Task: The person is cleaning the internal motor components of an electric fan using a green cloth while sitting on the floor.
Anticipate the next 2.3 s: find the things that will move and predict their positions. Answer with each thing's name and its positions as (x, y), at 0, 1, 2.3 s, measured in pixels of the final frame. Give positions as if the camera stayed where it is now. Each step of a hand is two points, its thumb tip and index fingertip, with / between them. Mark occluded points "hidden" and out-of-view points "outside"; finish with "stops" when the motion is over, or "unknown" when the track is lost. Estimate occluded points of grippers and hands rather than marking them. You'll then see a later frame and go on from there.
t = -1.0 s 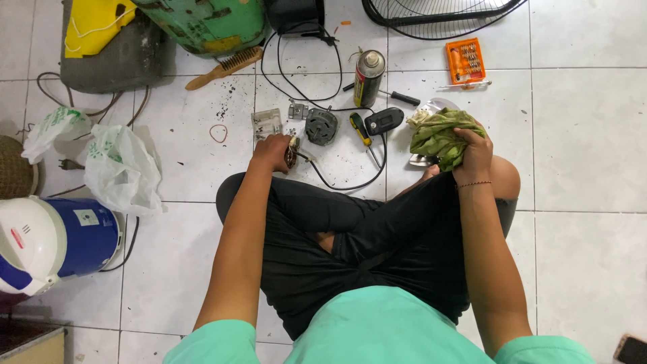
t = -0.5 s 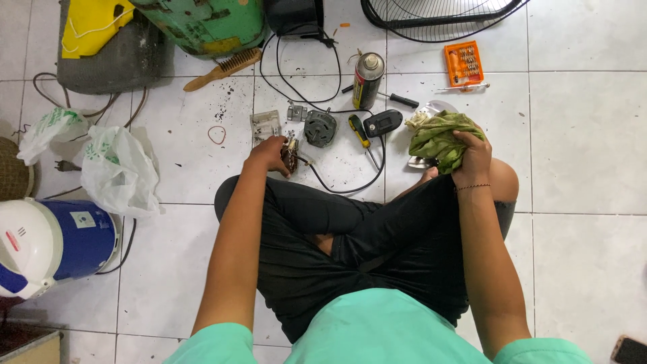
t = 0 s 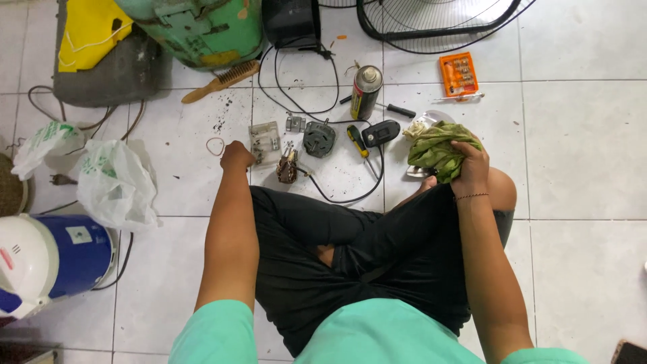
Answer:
green cloth: (439, 151) (438, 148) (370, 175)
left hand: (246, 160)/(244, 158) (244, 161)/(244, 160) (340, 181)/(343, 182)
right hand: (454, 138)/(461, 127) (453, 139)/(460, 128) (383, 200)/(374, 178)

